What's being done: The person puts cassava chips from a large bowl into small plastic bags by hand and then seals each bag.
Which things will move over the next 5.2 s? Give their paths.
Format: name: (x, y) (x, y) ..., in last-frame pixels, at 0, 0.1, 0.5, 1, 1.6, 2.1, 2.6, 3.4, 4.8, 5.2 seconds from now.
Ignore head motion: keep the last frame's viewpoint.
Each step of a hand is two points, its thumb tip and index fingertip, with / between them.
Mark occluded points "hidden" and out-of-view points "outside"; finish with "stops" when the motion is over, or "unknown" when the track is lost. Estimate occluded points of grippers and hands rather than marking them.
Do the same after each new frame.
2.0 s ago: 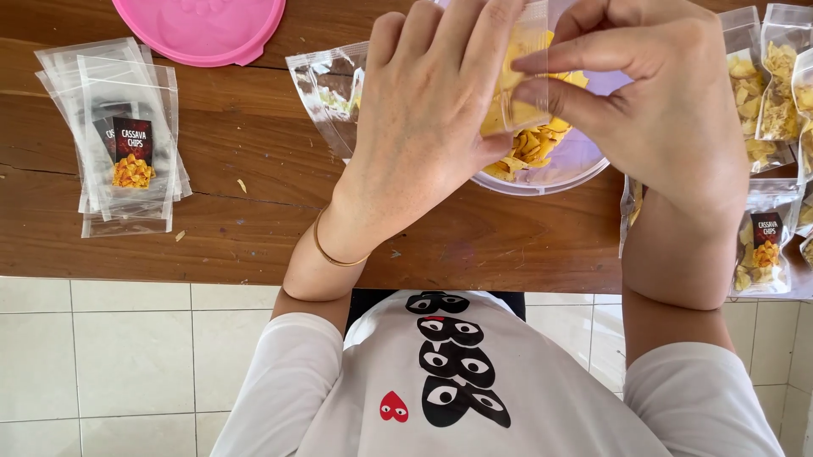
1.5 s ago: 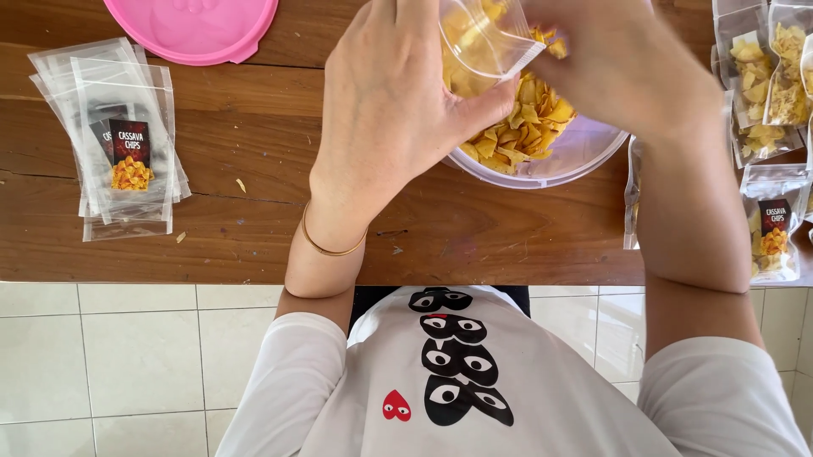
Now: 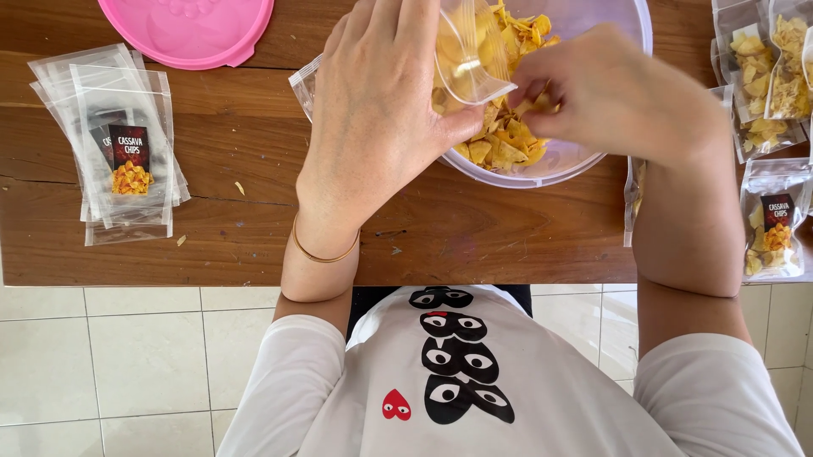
clear cassava chips zip bag: (438, 66) (428, 63) (441, 67) (428, 63) (422, 61) (443, 59) (435, 67) (458, 70) (414, 40) (428, 47)
pinch of yellow cassava chips: (540, 102) (576, 36) (530, 23) hidden hidden hidden hidden hidden hidden hidden
bunch of large yellow cassava chips: hidden hidden hidden hidden (533, 84) (567, 45) (597, 41) (508, 72) hidden hidden
left hand: (478, 98)/(434, 19) (478, 107)/(438, 9) (494, 99)/(457, 4) (478, 90)/(439, 8) (478, 89)/(435, 16) (513, 95)/(453, 1) (519, 124)/outside (538, 114)/outside (490, 46)/outside (494, 57)/outside
right hand: (541, 113)/(530, 116) (568, 52)/(561, 41) outside/(560, 25) (524, 42)/(507, 14) (532, 96)/(543, 96) (587, 27)/outside outside (561, 54)/(564, 20) (548, 21)/(526, 11) (512, 82)/(506, 72)

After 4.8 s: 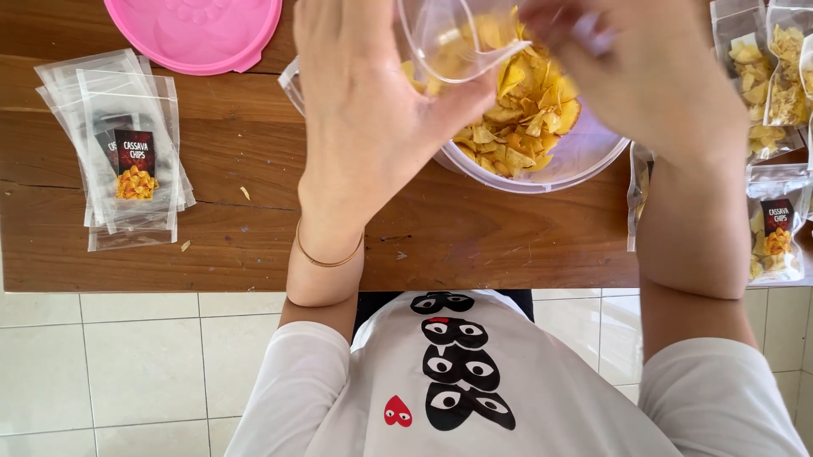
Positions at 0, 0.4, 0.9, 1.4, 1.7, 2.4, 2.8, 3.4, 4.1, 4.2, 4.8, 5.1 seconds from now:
clear cassava chips zip bag: (426, 53) (440, 59) (442, 59) (446, 57) (438, 65) (448, 89) (484, 75) (544, 147) (567, 104) (565, 109) (555, 120) (573, 130)
pinch of yellow cassava chips: hidden hidden hidden hidden (576, 32) (606, 53) (586, 39) hidden hidden hidden hidden hidden
left hand: (500, 59)/outside (502, 69)/(438, 3) (495, 78)/(440, 3) (499, 104)/outside (501, 113)/outside (560, 95)/outside (606, 80)/outside (610, 248)/outside (547, 44)/(566, 28) (537, 42)/(582, 32) (546, 81)/(554, 63) (561, 100)/(571, 63)
right hand: (553, 34)/(531, 24) (515, 92)/(509, 82) (576, 68)/(583, 71) (577, 49)/(556, 54) (609, 35)/(590, 28) (592, 74)/(661, 21) (671, 68)/(568, 38) (643, 109)/(672, 89) (751, 29)/(633, 33) (722, 45)/(631, 37) (588, 112)/(584, 66) (632, 61)/(590, 85)

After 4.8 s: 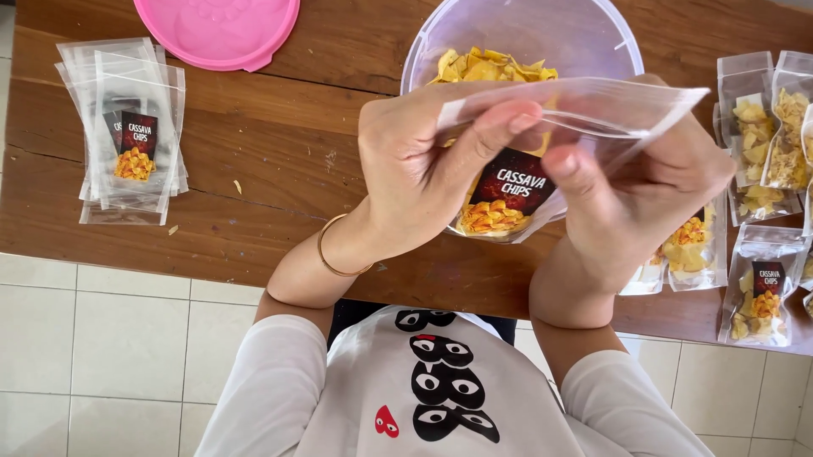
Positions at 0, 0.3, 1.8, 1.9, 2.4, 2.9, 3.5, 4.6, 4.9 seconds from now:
clear cassava chips zip bag: (533, 155) (550, 166) (738, 193) (776, 220) (741, 234) stops
clear cassava chips zip bag: (137, 136) (137, 136) (137, 136) (137, 136) (137, 136) (137, 136) (135, 142) (382, 245) (459, 277)
left hand: (518, 117)/(530, 101) (534, 137)/(544, 103) (595, 326)/(595, 258) (617, 322)/(658, 299) (670, 321)/(709, 271) (629, 301)/(665, 323) (171, 160)/(115, 143) unknown
right hand: (555, 152)/(563, 107) (601, 109)/(566, 126) (782, 274)/(747, 264) outside/(789, 271) (801, 259)/(773, 261) (785, 323)/(775, 320) (514, 280)/(528, 278) (586, 280)/(594, 273) (599, 279)/(591, 275)

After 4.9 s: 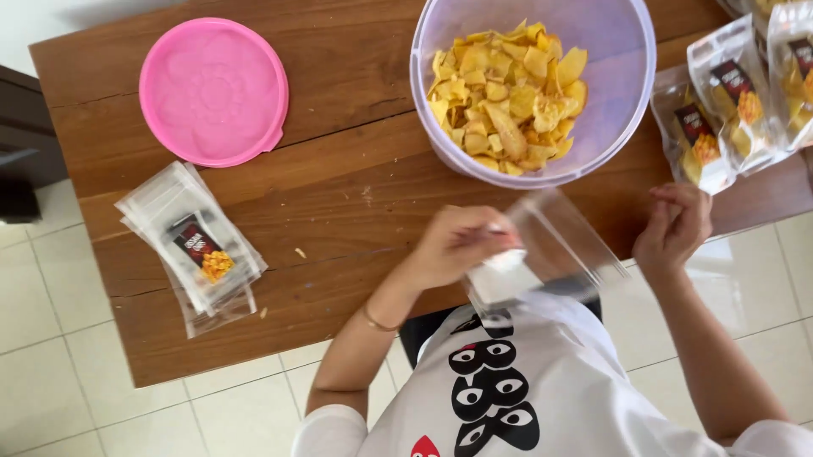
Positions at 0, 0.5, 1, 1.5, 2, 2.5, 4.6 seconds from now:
clear cassava chips zip bag: (540, 251) (525, 274) (525, 271) (517, 283) (534, 271) (568, 269) (463, 214)
left hand: (513, 243)/(515, 242) (522, 237)/(538, 218) (520, 235)/(536, 217) (529, 255)/(548, 242) (540, 275)/(512, 252) (619, 300)/(569, 312) (495, 210)/(458, 171)
right hand: (673, 199)/(664, 198) (679, 202)/(664, 203) (675, 209)/(655, 213) (641, 221)/(618, 222) (583, 264)/(554, 245) (607, 327)/(565, 282) (583, 98)/(531, 106)

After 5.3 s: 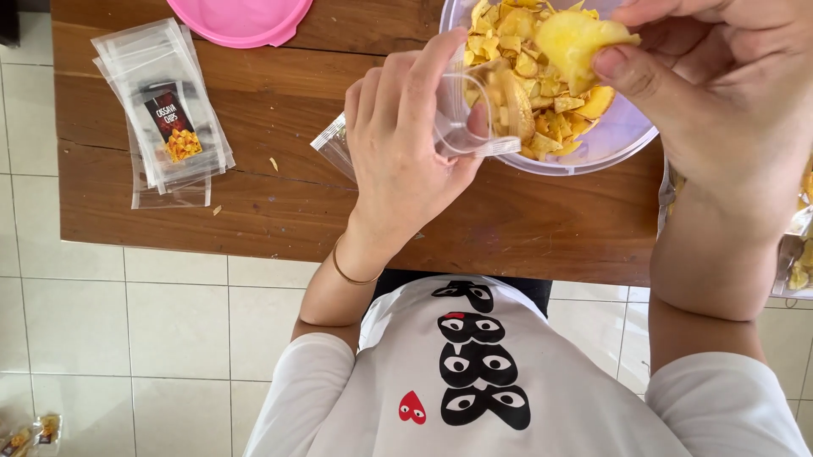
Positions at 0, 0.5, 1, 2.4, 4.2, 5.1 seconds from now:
clear cassava chips zip bag: (426, 127) (446, 118) (436, 121) (427, 126) (441, 116) (445, 118)
round yellow cassava chip: (578, 46) (511, 94) (438, 139) hidden hidden hidden
left hand: (478, 99)/(456, 41) (533, 122)/(486, 31) (497, 124)/(447, 42) (507, 111)/(451, 23) (515, 127)/(479, 15) (519, 132)/(476, 17)
right hand: (595, 53)/(630, 21) (502, 88)/(529, 65) (541, 74)/(546, 30) (528, 96)/(533, 45) (585, 65)/(619, 40) (609, 65)/(607, 49)

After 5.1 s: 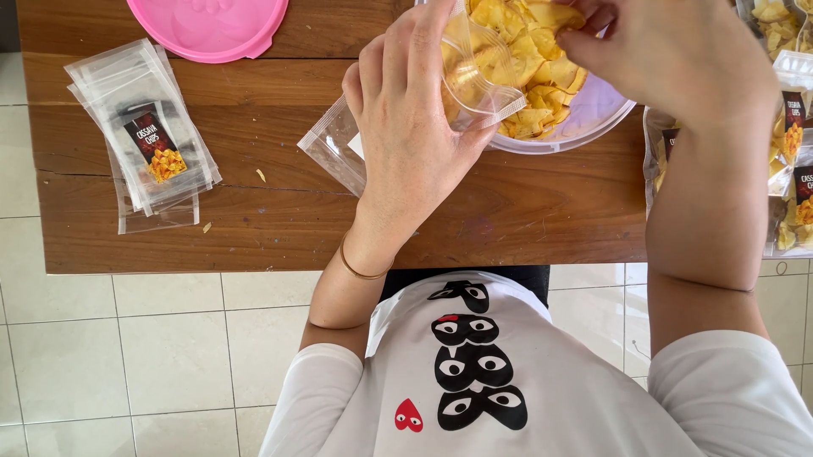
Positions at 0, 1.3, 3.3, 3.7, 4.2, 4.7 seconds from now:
clear cassava chips zip bag: (426, 104) (428, 97) (414, 77) (417, 76) (424, 86) (452, 83)
pinch of yellow cassava chips: (554, 18) (465, 61) hidden hidden hidden hidden
pinch of yellow cassava chips: hidden hidden hidden (501, 78) (567, 26) (500, 79)
left hand: (499, 113)/outside (519, 83)/outside (461, 76)/outside (476, 70)/outside (493, 89)/(432, 3) (506, 99)/(466, 7)
right hand: (579, 40)/(575, 26) (513, 45)/(528, 4) (517, 43)/(514, 20) (495, 91)/(502, 94) (581, 3)/outside (520, 43)/(525, 58)

